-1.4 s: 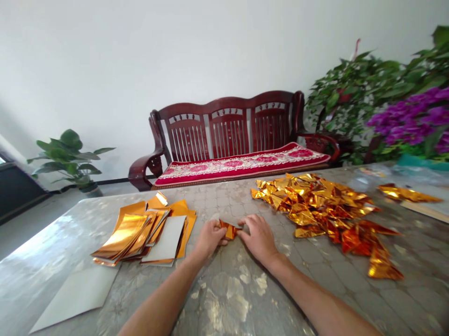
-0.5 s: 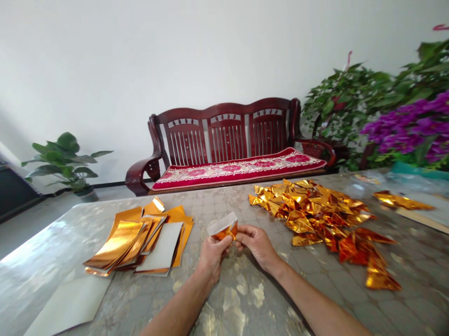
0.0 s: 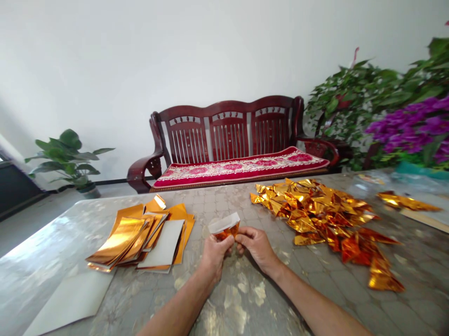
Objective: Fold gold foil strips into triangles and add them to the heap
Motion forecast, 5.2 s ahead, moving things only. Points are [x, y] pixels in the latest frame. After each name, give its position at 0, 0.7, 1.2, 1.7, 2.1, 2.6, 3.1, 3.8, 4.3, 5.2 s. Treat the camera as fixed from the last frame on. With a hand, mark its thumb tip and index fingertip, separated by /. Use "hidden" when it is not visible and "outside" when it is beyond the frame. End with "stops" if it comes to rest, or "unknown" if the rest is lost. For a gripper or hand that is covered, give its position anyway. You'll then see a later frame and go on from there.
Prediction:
right hand: [234, 235]/[232, 235] [234, 236]/[238, 240] [234, 236]/[240, 241] [234, 236]/[244, 244] [236, 235]/[245, 243] [234, 240]/[243, 246] [235, 232]/[236, 232] stops

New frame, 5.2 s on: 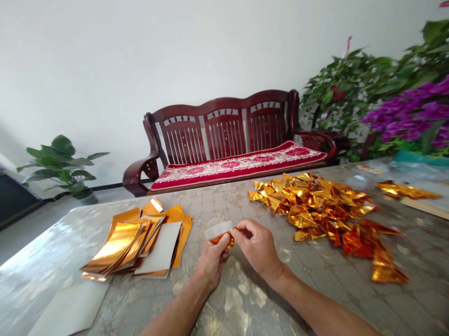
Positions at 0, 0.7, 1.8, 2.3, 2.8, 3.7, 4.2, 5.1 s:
small folded gold foil piece: [221, 233] [222, 232] [227, 233] [229, 233] [231, 237] [231, 243] stops
left hand: [231, 234]/[232, 237] [232, 233]/[231, 233] [221, 227]/[220, 241] [228, 233]/[226, 238] [223, 233]/[222, 237] [220, 238]/[224, 241] [222, 244]/[224, 249] [223, 242]/[223, 244]
right hand: [234, 228]/[235, 235] [234, 227]/[235, 233] [233, 232]/[238, 237] [235, 233]/[236, 231] [239, 233]/[241, 236] [238, 236]/[238, 240] [243, 241]/[241, 246] [240, 239]/[238, 240]

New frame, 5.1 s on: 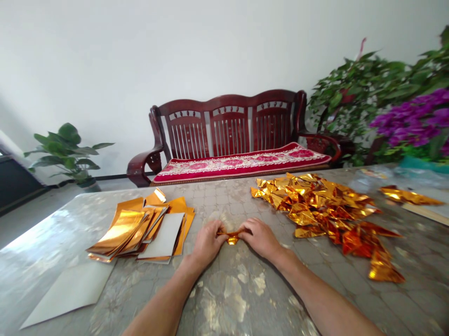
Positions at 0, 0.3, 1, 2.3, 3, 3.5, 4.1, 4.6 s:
small folded gold foil piece: [233, 236] [234, 228] [237, 227] [235, 239] [235, 239] [235, 241] [232, 234] [233, 229]
left hand: [224, 234]/[224, 235] [227, 229]/[228, 233] [238, 242]/[236, 237] [235, 230]/[235, 232] [233, 230]/[233, 229] [231, 225]/[232, 235] [230, 229]/[231, 233] [227, 228]/[227, 231]
right hand: [241, 232]/[239, 233] [243, 224]/[240, 227] [238, 221]/[236, 226] [236, 231]/[227, 228] [236, 229]/[228, 223] [236, 230]/[226, 221] [235, 232]/[228, 221] [239, 229]/[237, 229]

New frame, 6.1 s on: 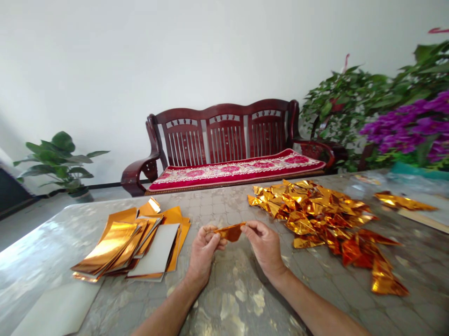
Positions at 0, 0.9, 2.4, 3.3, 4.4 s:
left hand: [220, 232]/[216, 230] [222, 236]/[217, 239] [219, 240]/[218, 240] [218, 242]/[222, 243] [220, 240]/[224, 237]
right hand: [242, 226]/[242, 227] [243, 227]/[242, 224] [243, 235]/[239, 236] [245, 241]/[235, 243] [243, 240]/[240, 246]

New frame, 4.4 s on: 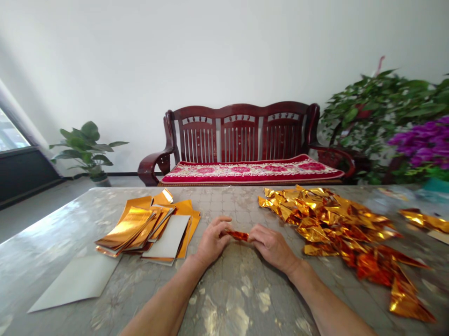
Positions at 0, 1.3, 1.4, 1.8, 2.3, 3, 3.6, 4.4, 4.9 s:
left hand: [228, 235]/[233, 233] [238, 242]/[244, 243] [238, 242]/[244, 242] [236, 237]/[240, 243] [234, 240]/[239, 239] [239, 238]/[239, 235] [237, 233]/[230, 229] [240, 229]/[229, 231] [238, 230]/[230, 230]
right hand: [252, 239]/[249, 244] [252, 240]/[242, 244] [251, 240]/[241, 244] [247, 238]/[243, 245] [249, 238]/[244, 240] [249, 236]/[244, 235] [247, 235]/[249, 236] [247, 233]/[252, 230] [246, 234]/[248, 228]

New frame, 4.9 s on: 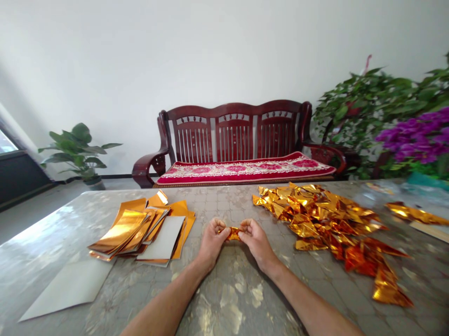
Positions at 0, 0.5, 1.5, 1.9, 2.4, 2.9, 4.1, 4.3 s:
small folded gold foil piece: [234, 232] [234, 228] [235, 223] [236, 222] [236, 225] [237, 229] [232, 231] [233, 232]
left hand: [232, 228]/[224, 229] [223, 221]/[223, 218] [229, 230]/[227, 222] [226, 234]/[233, 228] [221, 232]/[229, 224] [228, 230]/[227, 222] [226, 229]/[232, 226] [228, 227]/[232, 230]
right hand: [239, 232]/[242, 226] [249, 219]/[243, 222] [243, 229]/[242, 221] [243, 236]/[239, 216] [247, 229]/[239, 224] [247, 226]/[241, 228] [240, 228]/[233, 226] [240, 229]/[233, 226]

